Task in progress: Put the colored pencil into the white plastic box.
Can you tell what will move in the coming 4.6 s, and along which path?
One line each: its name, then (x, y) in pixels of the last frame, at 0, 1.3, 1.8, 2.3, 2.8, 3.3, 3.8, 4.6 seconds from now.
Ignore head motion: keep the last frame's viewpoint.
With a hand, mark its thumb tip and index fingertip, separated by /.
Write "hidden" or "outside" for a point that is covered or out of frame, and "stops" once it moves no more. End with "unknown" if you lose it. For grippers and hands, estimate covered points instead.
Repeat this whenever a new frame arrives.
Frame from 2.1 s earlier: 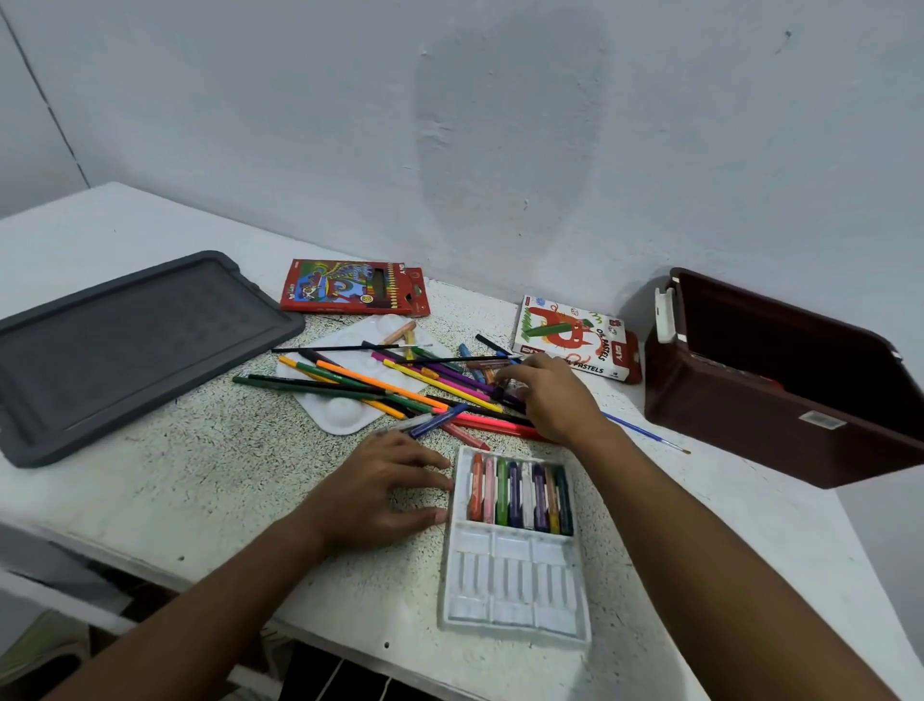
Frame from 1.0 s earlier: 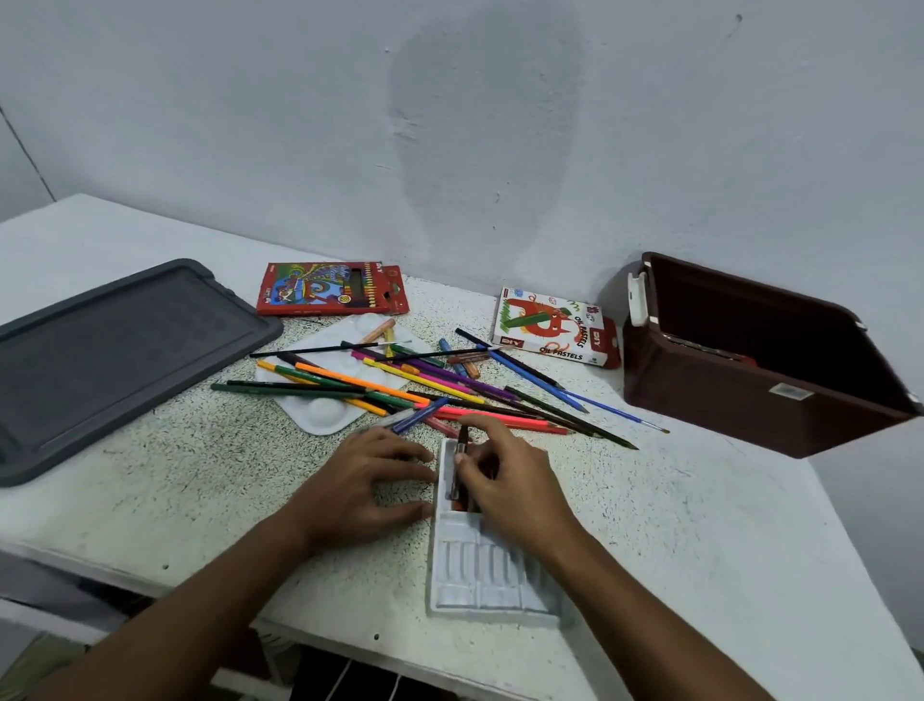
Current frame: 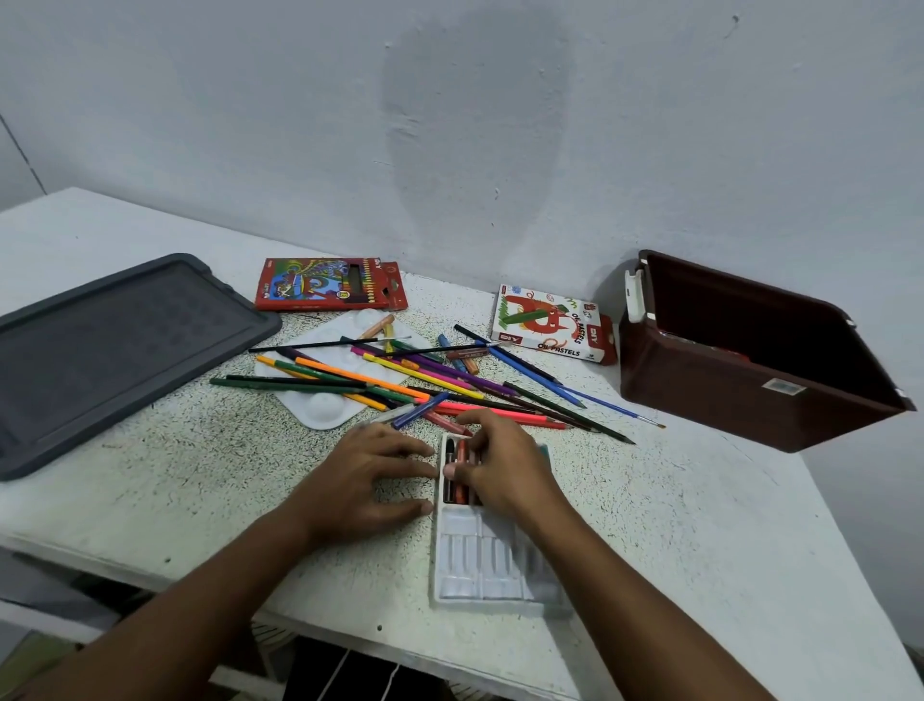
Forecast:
white plastic pastel tray: (497, 526) (497, 526) (497, 526) (497, 526) (497, 526) (494, 513) (537, 447) (534, 442)
black oil pastel: (449, 471) (504, 393) stops
brown oil pastel: hidden hidden (519, 371) (557, 505) (557, 560) (583, 481) stops
left hand: (434, 500)/(443, 470) (433, 477)/(441, 454) (436, 479)/(443, 460) (433, 493)/(442, 465) (436, 492)/(442, 461) (436, 491)/(442, 461) (493, 429)/(496, 401) (434, 338)/(458, 331)
right hand: (445, 463)/(454, 413) (465, 357)/(455, 355) (521, 365)/(519, 345) (561, 488)/(552, 457) (559, 545)/(556, 509) (558, 492)/(559, 469) (591, 423)/(596, 412) (584, 420)/(588, 406)

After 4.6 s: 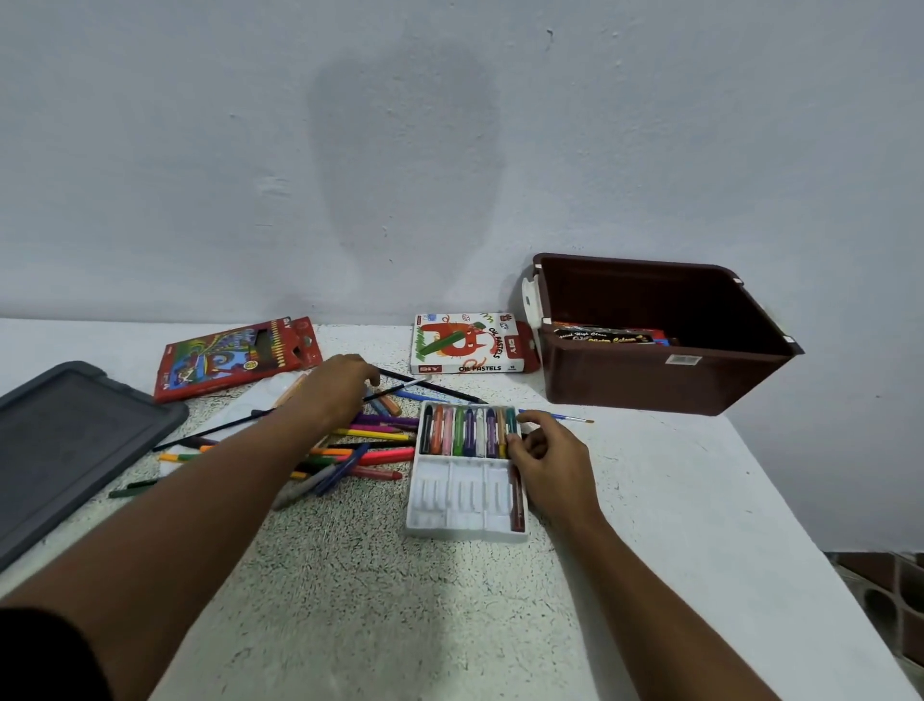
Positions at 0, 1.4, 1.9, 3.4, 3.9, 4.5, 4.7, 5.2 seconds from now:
orange oil pastel: (390, 405) (390, 405) (390, 405) (390, 405) (392, 405) (413, 385) (438, 438) (493, 496)
left hand: (350, 388)/(375, 374) (411, 407)/(411, 395) (503, 486)/(505, 482) (498, 470)/(503, 462) (378, 399)/(395, 388) (388, 403)/(413, 391) (448, 425)/(460, 417) (493, 509)/(504, 496)
right hand: (511, 436)/(512, 421) (531, 431)/(518, 422) (542, 431)/(526, 426) (523, 432)/(523, 430) (524, 430)/(524, 421) (525, 424)/(524, 419) (544, 422)/(531, 418) (545, 426)/(533, 423)

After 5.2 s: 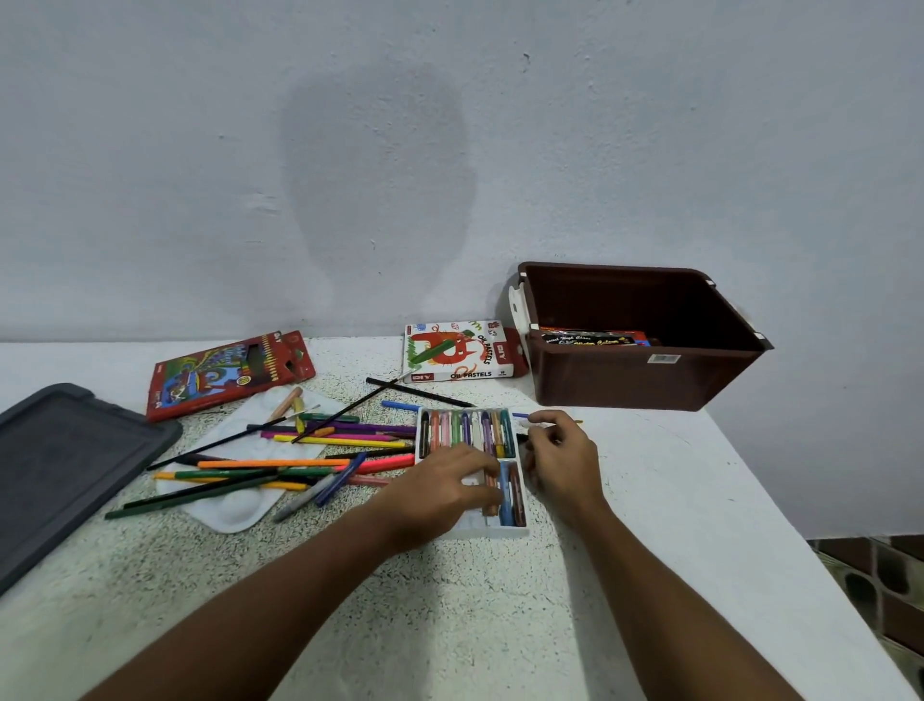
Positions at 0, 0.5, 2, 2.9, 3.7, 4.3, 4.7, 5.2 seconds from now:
thin black paintbrush: (346, 411) (346, 411) (364, 400) (410, 396) (373, 435) stops
left hand: (490, 508)/(500, 496) (489, 503)/(501, 482) (320, 433)/(328, 427) (407, 429)/(411, 419) (495, 461)/(497, 455) (488, 458)/(493, 462) (484, 452)/(489, 455) (426, 417)/(428, 420)
right hand: (535, 427)/(524, 425) (520, 425)/(522, 425) (518, 425)/(522, 428) (517, 427)/(520, 427) (521, 432)/(516, 423) (520, 433)/(516, 424) (519, 432)/(515, 423) (510, 426)/(513, 425)

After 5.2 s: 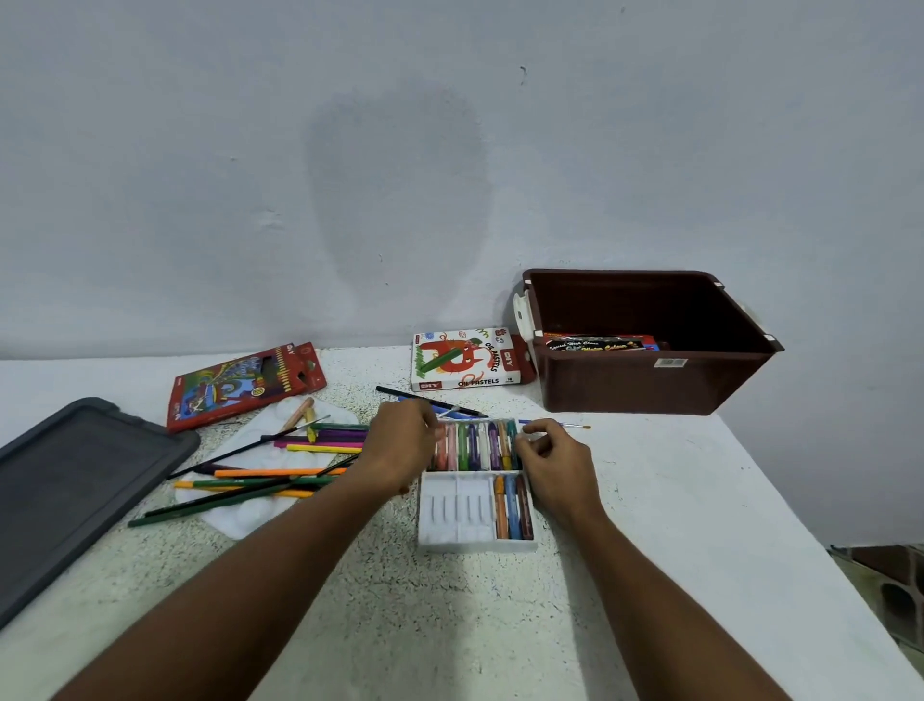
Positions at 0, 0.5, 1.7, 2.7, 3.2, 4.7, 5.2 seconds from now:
dark blue oil pastel: (353, 487) (353, 487) (428, 470) (489, 506) stops
red oil pastel: (382, 488) (382, 488) (382, 488) (382, 488) (382, 488) hidden (471, 491)
left hand: (436, 425)/(437, 428) (286, 440)/(304, 439) (428, 458)/(435, 425) (469, 490)/(481, 468) (491, 502)/(491, 467) (409, 448)/(414, 450) (466, 472)/(475, 449)

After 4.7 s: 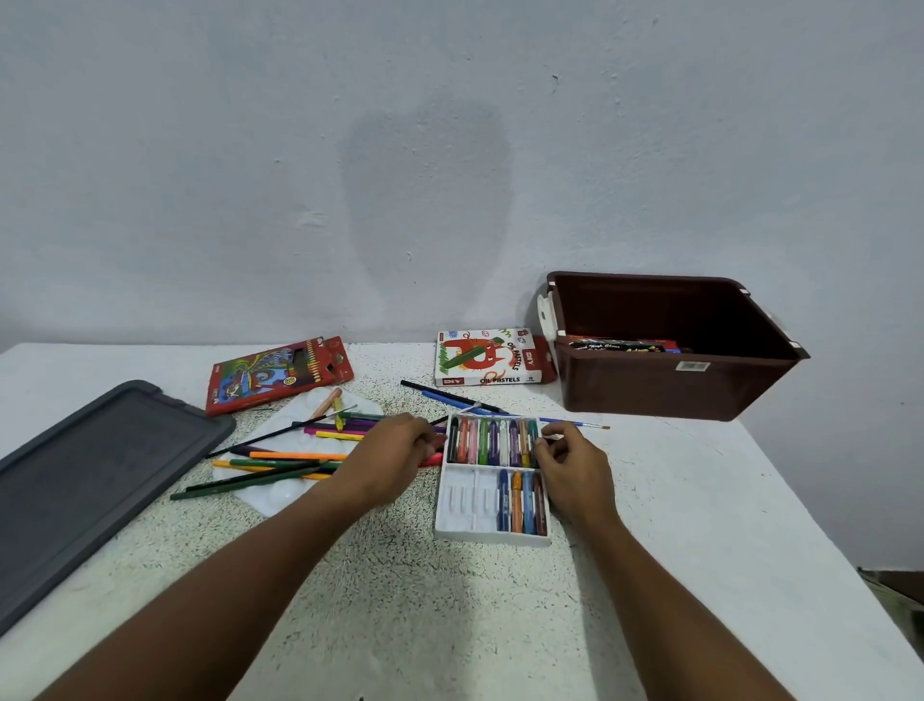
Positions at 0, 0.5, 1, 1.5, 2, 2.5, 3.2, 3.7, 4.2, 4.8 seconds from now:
red oil pastel: hidden (489, 482) (492, 500) stops
gray oil pastel: (346, 495) (346, 495) (346, 495) (346, 495) (346, 495) (339, 502) (419, 494) (480, 487) (480, 504) (481, 507)
left hand: (430, 439)/(434, 441) (485, 464)/(494, 442) (487, 478)/(492, 457) (489, 487)/(493, 469) (482, 479)/(489, 467) (360, 464)/(366, 465) (394, 458)/(369, 477) (477, 486)/(479, 473) (469, 527)/(489, 508) (480, 506)/(489, 497)

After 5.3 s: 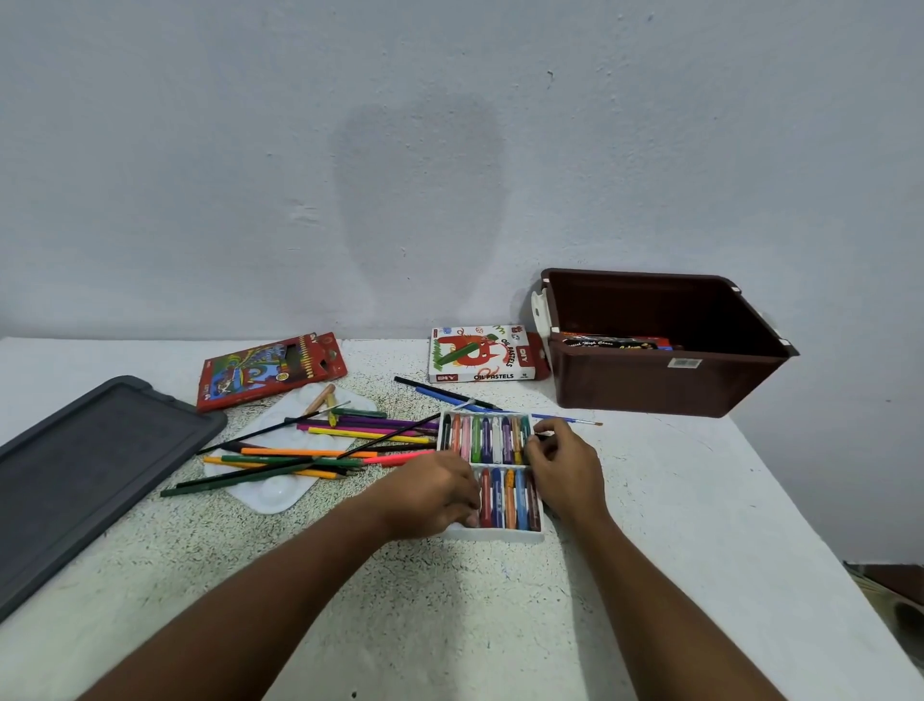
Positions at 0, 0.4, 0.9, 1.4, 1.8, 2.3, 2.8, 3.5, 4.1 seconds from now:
yellow oil pastel: (331, 412) (331, 412) (332, 402) (362, 407) (390, 412) (458, 477) (459, 496) stops
left hand: (478, 509)/(478, 506) (389, 440)/(400, 431) (324, 426)/(353, 406) (343, 421)/(346, 405) (378, 382)/(384, 384) (462, 438)/(463, 423) (468, 456)/(468, 452) (454, 477)/(454, 479) (458, 493)/(448, 484)

